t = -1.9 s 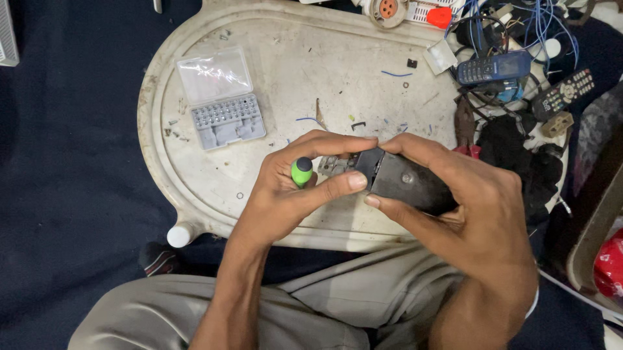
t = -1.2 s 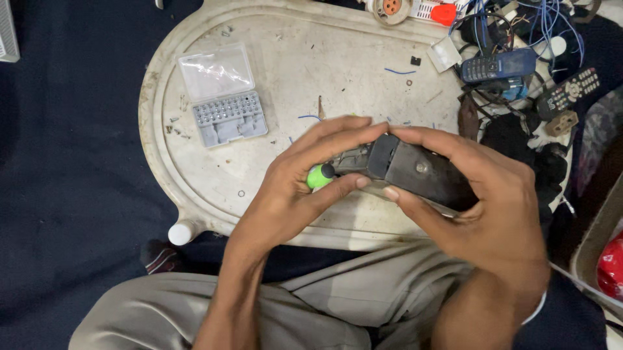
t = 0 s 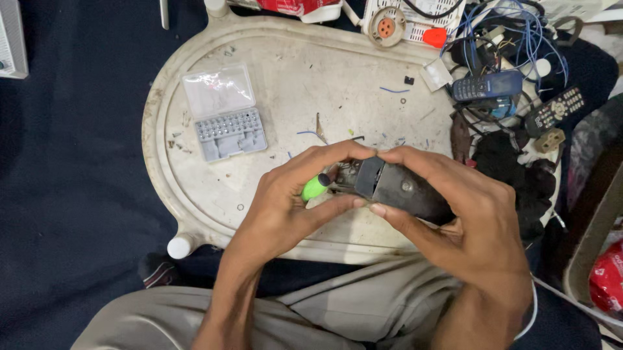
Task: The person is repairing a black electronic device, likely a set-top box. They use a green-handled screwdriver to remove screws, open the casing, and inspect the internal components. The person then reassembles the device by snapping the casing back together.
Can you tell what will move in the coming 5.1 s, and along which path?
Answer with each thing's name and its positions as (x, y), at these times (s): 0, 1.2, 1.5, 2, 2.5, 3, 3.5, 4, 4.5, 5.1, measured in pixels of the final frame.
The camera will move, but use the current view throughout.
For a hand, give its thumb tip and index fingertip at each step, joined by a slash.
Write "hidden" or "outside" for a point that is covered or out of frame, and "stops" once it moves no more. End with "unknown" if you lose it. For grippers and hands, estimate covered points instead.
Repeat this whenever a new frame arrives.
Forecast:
black set-top box: (391, 189) (399, 189) (405, 189) (384, 178) (349, 163) (360, 161) (356, 156) (358, 152) (364, 158) (362, 160)
green-handled screwdriver: (315, 187) (329, 198) (343, 200) (321, 183) (310, 177) (344, 189) (344, 190) (262, 164) (268, 159) (264, 158)
left hand: (356, 206)/(364, 152) (370, 207)/(377, 149) (374, 211)/(377, 146) (356, 190)/(365, 149) (331, 173)/(344, 142) (342, 175)/(353, 150) (331, 175)/(353, 148) (296, 166)/(273, 118) (313, 169)/(292, 122) (304, 145)/(297, 125)
right hand: (377, 207)/(395, 150) (377, 205)/(401, 144) (390, 204)/(412, 148) (440, 191)/(470, 140) (418, 161)/(427, 121) (427, 153)/(434, 137) (392, 157)/(390, 138) (337, 164)/(357, 131) (356, 170)/(368, 138) (352, 171)/(369, 140)

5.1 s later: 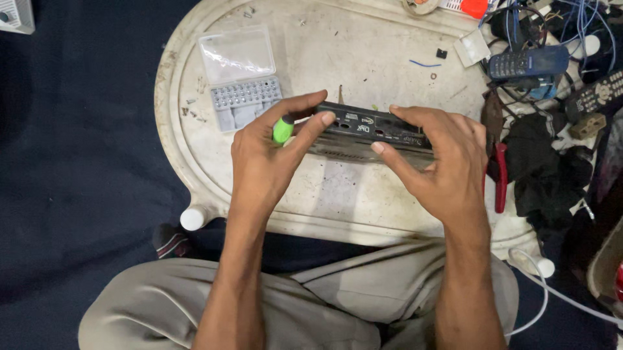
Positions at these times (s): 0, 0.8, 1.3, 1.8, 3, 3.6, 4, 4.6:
left hand: (328, 117)/(320, 94) (324, 114)/(318, 98) (323, 113)/(317, 98) (318, 113)/(313, 97) stops
right hand: (375, 148)/(397, 115) (362, 149)/(386, 115) (427, 129)/(422, 108) (493, 125)/(465, 115) (492, 128)/(475, 127) (492, 132)/(475, 127) stops

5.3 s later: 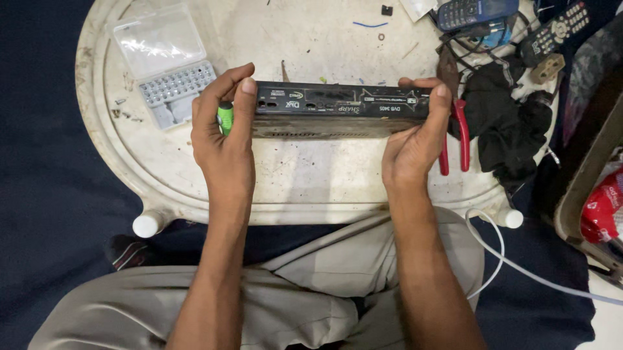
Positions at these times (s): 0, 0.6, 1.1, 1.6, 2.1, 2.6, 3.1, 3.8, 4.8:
black set-top box: (339, 108) (337, 107) (332, 107) (330, 104) (331, 106) (330, 107) (334, 103) (331, 99) (298, 97)
green-handled screwdriver: (226, 118) (225, 120) (227, 121) (228, 119) (229, 123) (227, 121) (228, 117) (232, 113) (181, 92)
left hand: (250, 87)/(248, 71) (244, 86)/(249, 69) (276, 96)/(250, 73) (281, 98)/(248, 69) (282, 100)/(249, 72) (283, 99)/(248, 69) (283, 98)/(247, 66) (277, 88)/(245, 58) (207, 59)/(191, 33)
right hand: (446, 92)/(424, 86) (443, 90)/(424, 88) (442, 87)/(424, 86) (444, 86)/(422, 81) (443, 88)/(426, 85) (443, 91)/(422, 87) (453, 87)/(425, 79) (448, 94)/(424, 73) (391, 116)/(406, 59)

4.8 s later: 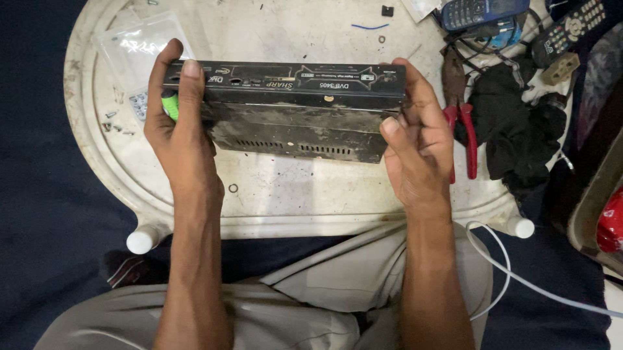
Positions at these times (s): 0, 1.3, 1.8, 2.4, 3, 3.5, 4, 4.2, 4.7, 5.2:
black set-top box: (290, 107) (337, 94) (342, 94) (345, 96) (333, 101) (341, 104) (340, 105) (341, 101) (297, 127) (313, 134)
green-handled screwdriver: (171, 106) (198, 121) (216, 120) (220, 118) (234, 130) (232, 137) (226, 129) (227, 127) (246, 162) (260, 169)
left hand: (195, 72)/(182, 46) (258, 113)/(231, 61) (264, 114)/(245, 57) (268, 98)/(251, 66) (271, 108)/(242, 67) (275, 129)/(247, 70) (266, 136)/(247, 73) (269, 133)/(250, 78) (308, 157)/(269, 95) (331, 190)/(295, 91)
right hand: (386, 124)/(401, 65) (433, 78)/(439, 40) (422, 83)/(447, 52) (410, 81)/(441, 59) (354, 82)/(352, 48) (298, 101)/(288, 71) (271, 129)/(273, 75) (284, 130)/(275, 76) (276, 149)/(333, 75) (269, 174)/(345, 109)

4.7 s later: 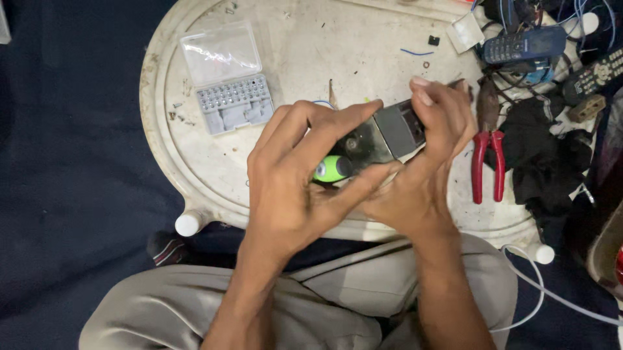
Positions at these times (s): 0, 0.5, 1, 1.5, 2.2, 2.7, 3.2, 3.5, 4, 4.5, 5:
black set-top box: (378, 141) (394, 149) (380, 194) (383, 176) (401, 173) (420, 170) (429, 164) (423, 164) (395, 144) (387, 126) (396, 134)
green-handled screwdriver: (331, 168) (345, 176) (345, 157) (336, 141) (341, 162) (376, 170) (388, 173) (373, 168) (362, 158) (359, 145) (378, 164)
left hand: (386, 170)/(367, 112) (406, 202)/(393, 111) (400, 177)/(411, 117) (373, 122)/(384, 100) (399, 244)/(404, 88) (408, 254)/(400, 90) (405, 243)/(389, 95) (384, 229)/(375, 104) (357, 194)/(364, 81) (352, 181)/(368, 70) (350, 170)/(381, 80)
right hand: (341, 157)/(426, 100) (333, 179)/(431, 131) (341, 264)/(433, 123) (361, 264)/(423, 90) (399, 263)/(434, 88) (483, 205)/(448, 88) (451, 194)/(477, 85) (468, 189)/(493, 78) (449, 149)/(500, 97) (479, 131)/(505, 103) (499, 130)/(524, 100)

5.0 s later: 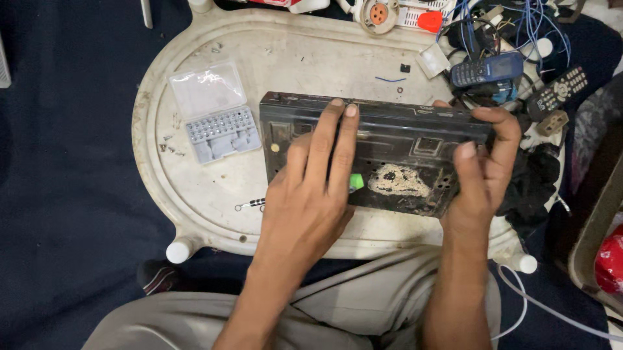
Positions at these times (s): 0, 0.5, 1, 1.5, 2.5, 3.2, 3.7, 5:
black set-top box: (370, 154) (363, 144) (367, 142) (365, 143) (359, 145) (354, 147) (351, 145) (358, 130)
green-handled screwdriver: (354, 182) (356, 169) (366, 169) (265, 153) (258, 159) (252, 161) (249, 163) (254, 175)
left hand: (330, 189)/(348, 107) (337, 163)/(346, 108) (366, 182)/(364, 123) (298, 126)/(282, 126) (282, 139)/(282, 129) (269, 135)/(275, 142) (260, 138)/(265, 144) (246, 141)/(248, 134)
right hand: (462, 145)/(482, 117) (461, 118)/(449, 106) (457, 129)/(443, 120) (457, 126)/(442, 122) (457, 140)/(438, 135) (449, 137)/(426, 128) (453, 135)/(428, 109) (481, 146)/(461, 100)

